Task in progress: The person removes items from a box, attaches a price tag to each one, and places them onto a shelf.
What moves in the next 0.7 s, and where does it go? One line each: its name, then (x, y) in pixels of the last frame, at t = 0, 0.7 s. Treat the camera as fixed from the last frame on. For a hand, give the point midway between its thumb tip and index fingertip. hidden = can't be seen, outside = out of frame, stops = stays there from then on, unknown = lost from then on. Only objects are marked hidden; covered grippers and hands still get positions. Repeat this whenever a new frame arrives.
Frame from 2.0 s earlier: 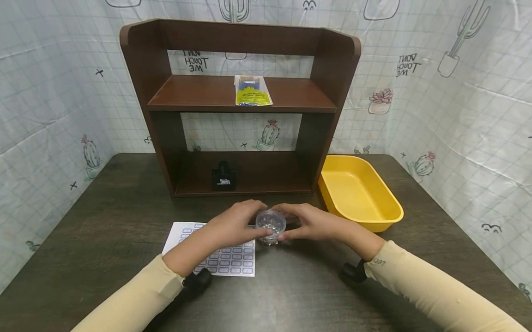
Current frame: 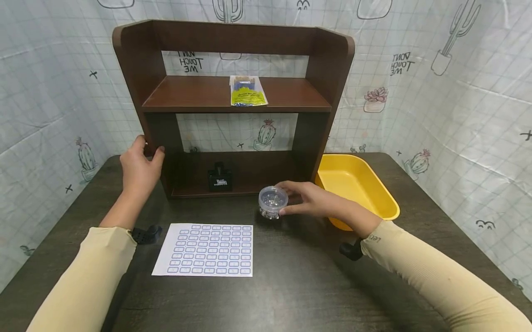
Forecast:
small clear round container of pins: (273, 202) (271, 176)
right hand: (286, 202) (285, 174)

